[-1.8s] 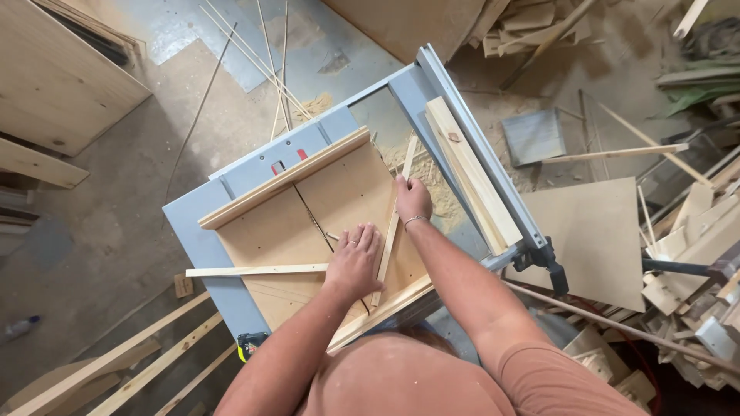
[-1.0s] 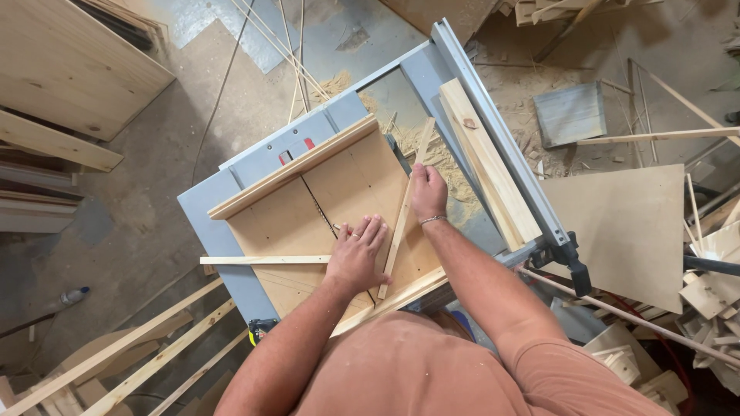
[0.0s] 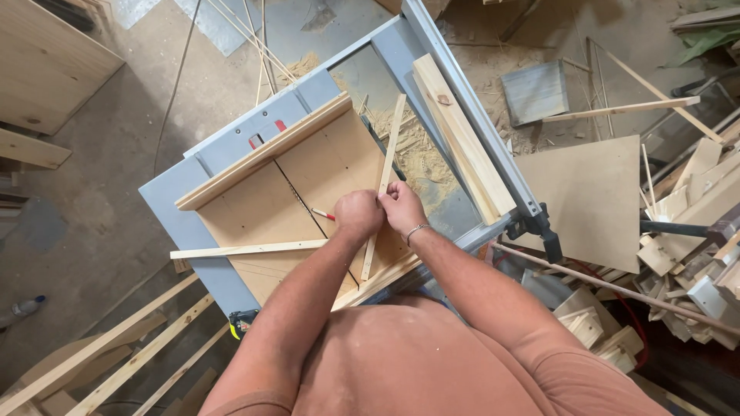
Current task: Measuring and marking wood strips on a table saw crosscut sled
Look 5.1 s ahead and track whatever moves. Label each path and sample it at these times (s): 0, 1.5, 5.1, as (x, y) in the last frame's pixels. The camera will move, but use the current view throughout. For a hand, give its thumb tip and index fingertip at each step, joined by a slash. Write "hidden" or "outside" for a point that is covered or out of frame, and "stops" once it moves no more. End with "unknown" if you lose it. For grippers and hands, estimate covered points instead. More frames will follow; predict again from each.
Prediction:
thin wood strip: (384, 188) (245, 253) hidden
red pencil: (325, 215) (325, 213) (313, 273)
left hand: (383, 202)/(374, 210) (251, 271)/(220, 247) unknown
right hand: (379, 197)/(384, 196) (325, 248)/(329, 235) (311, 332)/(310, 310)

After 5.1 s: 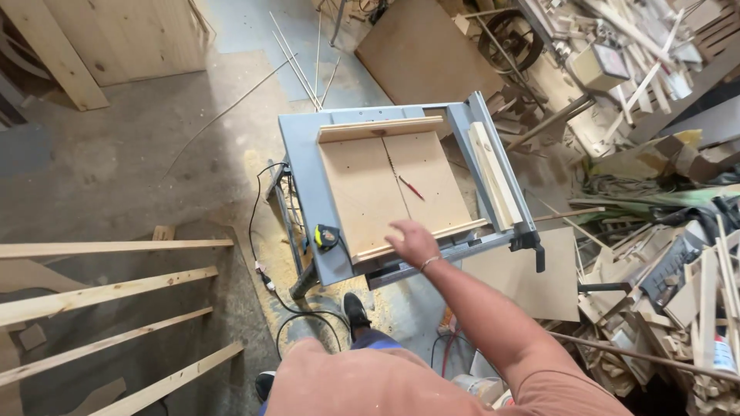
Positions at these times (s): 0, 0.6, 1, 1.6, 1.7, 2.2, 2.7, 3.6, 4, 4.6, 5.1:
red pencil: (412, 188) (428, 171) (459, 192) (450, 213) (468, 214) (426, 208) (420, 184) stops
wooden crosscut sled: (394, 188) (394, 188) (394, 188) (394, 188) (394, 188) (395, 189) (391, 153) stops
pine board with a knot: (497, 173) (497, 173) (497, 173) (497, 173) (497, 173) (497, 173) (497, 173) (497, 173) (497, 173) (493, 175) (399, 143)
right hand: (386, 241)/(388, 226) (431, 185)/(426, 182) (459, 204)/(456, 207) (450, 222)/(450, 224) (467, 223)/(468, 224) (430, 214)/(432, 213) (427, 188)/(429, 186) (392, 301)/(397, 300) (505, 266)/(505, 266) (495, 192)/(504, 191) (423, 154)/(423, 142)

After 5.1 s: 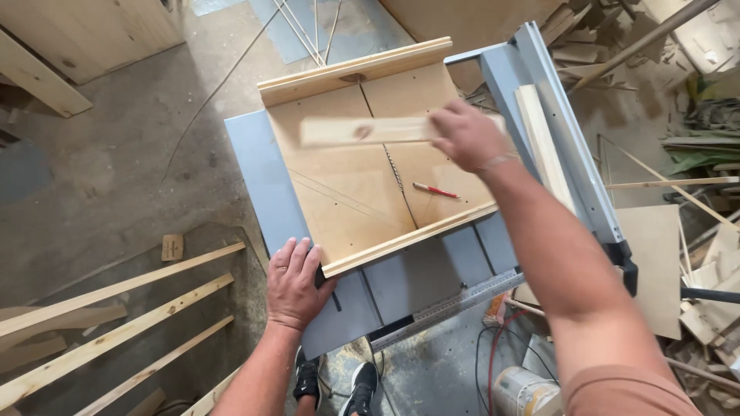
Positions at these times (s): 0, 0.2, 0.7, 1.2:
pine board with a knot: (401, 129) (360, 135) (292, 193) (303, 196)
left hand: (338, 273)/(318, 249) (338, 270)/(319, 248) (341, 271)/(320, 246) (350, 269)/(338, 229)
right hand: (438, 144)/(438, 124) (389, 142)/(389, 126) (321, 188)/(321, 177) (335, 211)/(329, 179)

